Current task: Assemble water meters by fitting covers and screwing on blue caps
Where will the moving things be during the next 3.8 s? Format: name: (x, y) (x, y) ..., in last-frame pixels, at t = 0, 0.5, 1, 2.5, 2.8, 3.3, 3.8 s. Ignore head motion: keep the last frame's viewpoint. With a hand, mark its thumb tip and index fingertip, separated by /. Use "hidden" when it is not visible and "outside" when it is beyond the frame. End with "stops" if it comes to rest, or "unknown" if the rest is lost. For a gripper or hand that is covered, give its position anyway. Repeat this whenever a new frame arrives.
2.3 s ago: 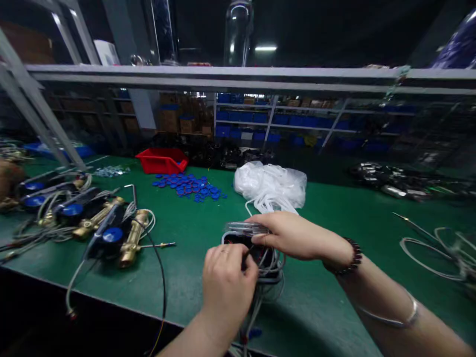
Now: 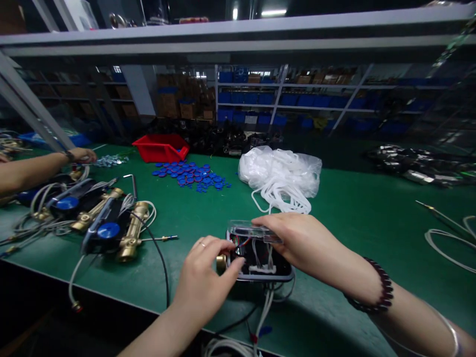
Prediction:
water meter with clear cover and brass pipe: (257, 255) (258, 254) (256, 253) (267, 292) (273, 304) (264, 299) (257, 298)
left hand: (234, 257)/(234, 254) (236, 255)/(242, 251) (231, 239)/(230, 233) (275, 299)/(258, 276) (287, 295)/(268, 275) (271, 340)/(249, 307) (264, 324)/(259, 318)
right hand: (274, 238)/(254, 231) (279, 239)/(253, 232) (280, 239)/(252, 229) (290, 287)/(274, 247) (277, 240)/(266, 266) (267, 266)/(264, 267) (247, 283)/(254, 293)

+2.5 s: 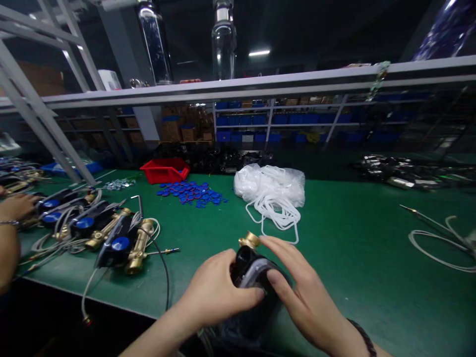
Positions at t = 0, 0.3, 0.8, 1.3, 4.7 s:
water meter with clear cover and brass pipe: (251, 283) (264, 299) (250, 287) (243, 282) (177, 243)
left hand: (259, 290)/(247, 275) (274, 291)/(260, 277) (259, 329)/(243, 306) (255, 319)/(252, 317) (191, 270)/(187, 252)
right hand: (265, 272)/(255, 245) (263, 243)/(258, 269) (255, 266)/(255, 269) (240, 284)/(247, 294) (199, 188)/(199, 188)

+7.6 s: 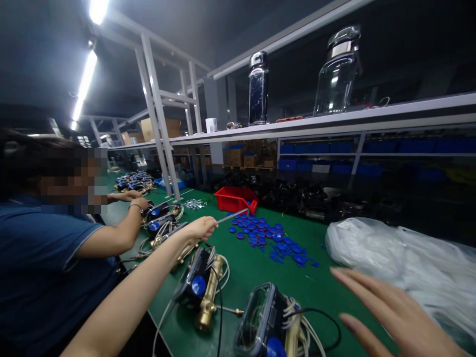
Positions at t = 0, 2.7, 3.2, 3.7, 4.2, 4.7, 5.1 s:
water meter with blue cap and brass pipe: (203, 283) (198, 275) stops
long metal hex key: (229, 217) hidden hidden (215, 278) (215, 283) (204, 275) (209, 275)
left hand: (224, 222)/(222, 230) (196, 288)/(186, 266) stops

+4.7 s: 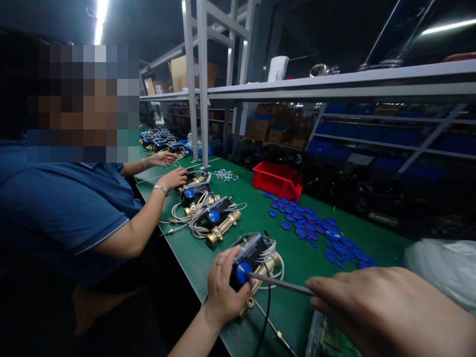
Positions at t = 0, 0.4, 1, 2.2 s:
water meter with clear cover and brass pipe: (331, 339) (331, 339) (331, 339) outside
water meter with blue cap and brass pipe: (251, 264) (252, 264) (252, 265) (264, 272)
left hand: (249, 274)/(238, 248) (247, 274)/(235, 250) (248, 275)/(239, 250) outside
right hand: (322, 288)/(317, 309) (372, 338)/(315, 302) (341, 338)/(314, 314) unknown

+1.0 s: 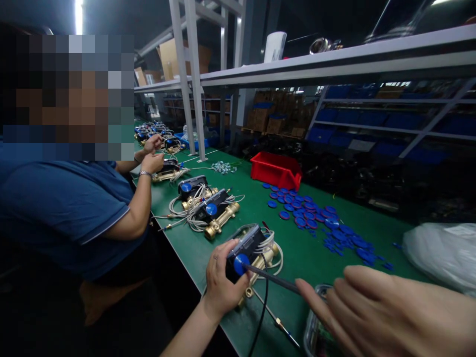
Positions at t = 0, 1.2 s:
water meter with clear cover and brass pipe: (320, 332) outside
water meter with blue cap and brass pipe: (248, 257) (260, 265)
left hand: (245, 267)/(235, 244) outside

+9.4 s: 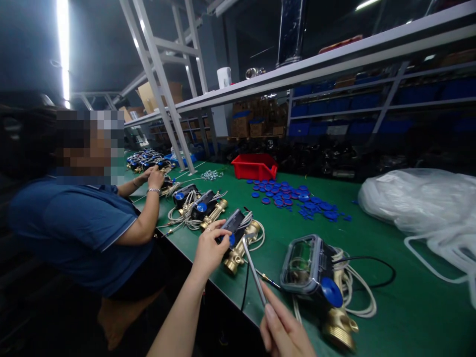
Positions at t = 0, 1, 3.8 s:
water meter with blue cap and brass pipe: (238, 236) (235, 233) (252, 217)
long metal hex key: (255, 276) (234, 250) hidden
left hand: (226, 235)/(232, 234) (219, 235)/(222, 234) (325, 284)/(337, 285)
right hand: (265, 297)/(256, 280) (244, 277)/(240, 256) unknown

